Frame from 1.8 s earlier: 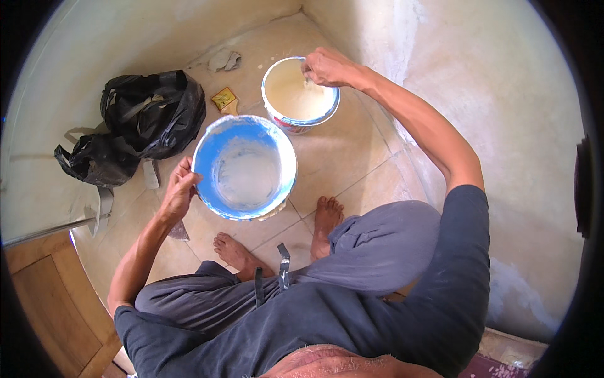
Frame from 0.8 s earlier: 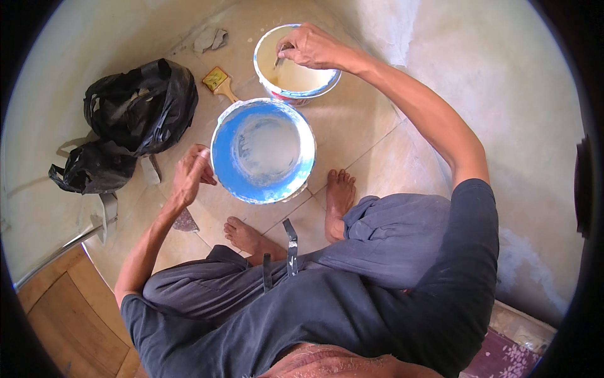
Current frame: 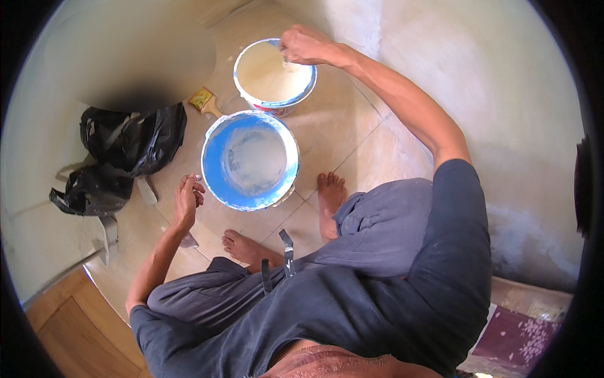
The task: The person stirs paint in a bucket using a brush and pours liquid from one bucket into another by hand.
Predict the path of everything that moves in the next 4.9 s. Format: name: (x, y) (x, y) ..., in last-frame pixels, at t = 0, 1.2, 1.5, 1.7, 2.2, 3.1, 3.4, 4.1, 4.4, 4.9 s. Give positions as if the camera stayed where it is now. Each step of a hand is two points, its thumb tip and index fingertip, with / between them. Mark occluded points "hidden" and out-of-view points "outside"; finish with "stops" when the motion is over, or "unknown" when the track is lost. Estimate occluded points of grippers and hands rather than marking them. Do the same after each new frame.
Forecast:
flat paint-coated stirring stick: (286, 62) (306, 68) (277, 63) (301, 60) (293, 55) (304, 28) (303, 33) (309, 72) (291, 57) (305, 68)
left hand: (192, 175)/(199, 181) (222, 171)/(225, 175) (219, 173)/(222, 177) (219, 173)/(221, 176) (218, 173)/(220, 176) (219, 172)/(222, 173) (220, 172)/(222, 173) (221, 172)/(224, 175) (225, 167)/(228, 172) (231, 166)/(235, 170)
right hand: (286, 54)/(286, 50) (302, 62)/(306, 60) (282, 56)/(284, 56) (305, 54)/(306, 52) (294, 46)/(293, 45) (317, 3)/(319, 9) (312, 10)/(314, 15) (313, 59)/(315, 55) (302, 45)/(303, 46) (313, 55)/(312, 54)

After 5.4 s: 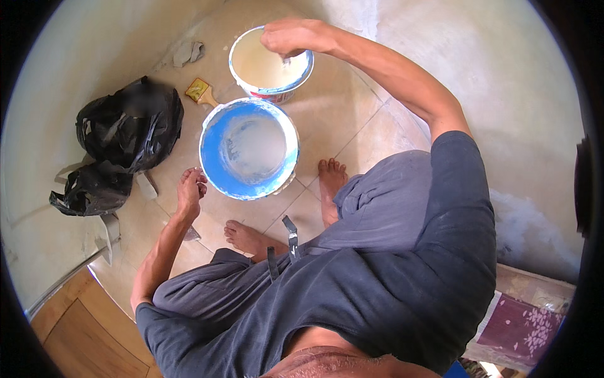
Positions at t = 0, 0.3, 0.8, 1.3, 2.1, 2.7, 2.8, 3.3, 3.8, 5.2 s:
flat paint-coated stirring stick: (285, 59) (256, 50) (253, 64) (260, 68) (269, 55) (280, 58) (283, 63) (284, 62) (291, 59) (286, 55)
right hand: (279, 47)/(275, 46) (261, 39)/(262, 39) (260, 54)/(262, 50) (268, 54)/(269, 54) (268, 40)/(270, 37) (279, 45)/(282, 42) (283, 50)/(285, 46) (284, 48)/(287, 47) (289, 44)/(289, 45) (279, 40)/(282, 39)

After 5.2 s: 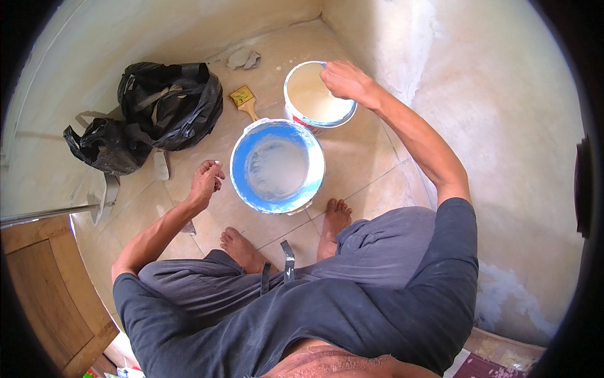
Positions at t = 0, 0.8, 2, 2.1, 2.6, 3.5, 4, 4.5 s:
flat paint-coated stirring stick: (332, 94) (308, 85) (330, 90) (331, 91) (337, 95) (335, 86) stops
right hand: (331, 78)/(333, 78) (321, 81)/(327, 78) (326, 76)/(332, 75) (329, 78)/(334, 77) (342, 83)/(344, 82) (338, 77)/(338, 76) stops

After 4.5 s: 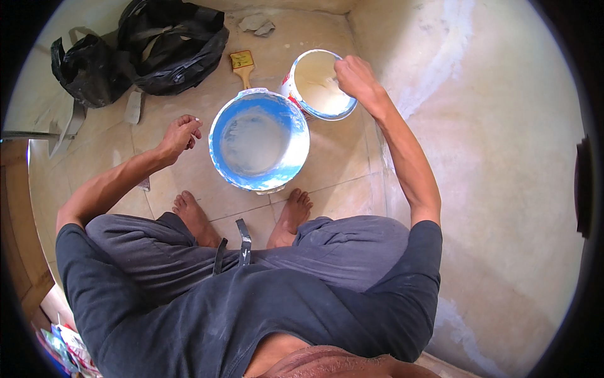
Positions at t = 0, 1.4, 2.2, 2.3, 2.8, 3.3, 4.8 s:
flat paint-coated stirring stick: (336, 79) (326, 72) (328, 94) (316, 79) (317, 76) (320, 73) (333, 95)

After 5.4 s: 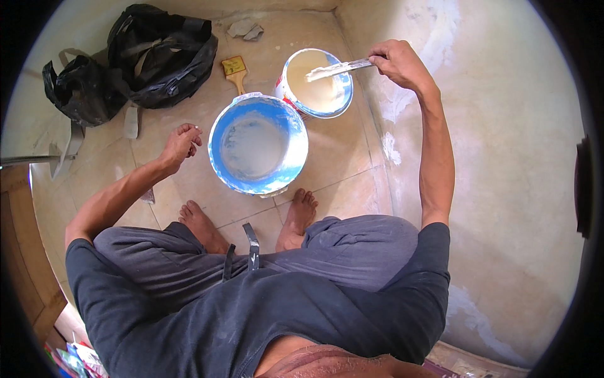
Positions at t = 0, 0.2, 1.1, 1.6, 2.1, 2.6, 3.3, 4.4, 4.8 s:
flat paint-coated stirring stick: (342, 68) (341, 66) (312, 88) (332, 94) (333, 88) (327, 80) (320, 91) (315, 73) (317, 81)
left hand: (199, 128)/(200, 134) (200, 126)/(201, 134) (221, 133)/(217, 141) (217, 134)/(214, 143) (215, 135)/(212, 143) stops
right hand: (375, 58)/(374, 59) (373, 58)/(372, 58) (330, 84)/(329, 83) (344, 86)/(343, 85) (341, 81)/(341, 81) (335, 75)/(336, 76) (331, 81)/(332, 80) (326, 70)/(328, 69) (327, 75)/(331, 74)

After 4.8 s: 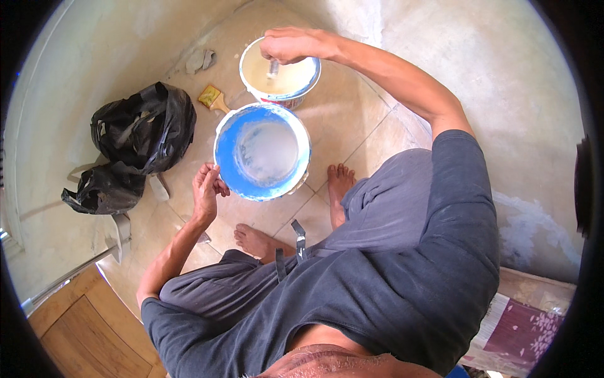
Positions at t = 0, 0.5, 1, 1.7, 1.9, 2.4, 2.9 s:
right hand: (278, 56)/(282, 53) (280, 58)/(280, 55) (269, 68)/(272, 64) (276, 58)/(277, 54) (286, 65)/(285, 60) (284, 64)/(287, 62) (288, 60)/(292, 60)

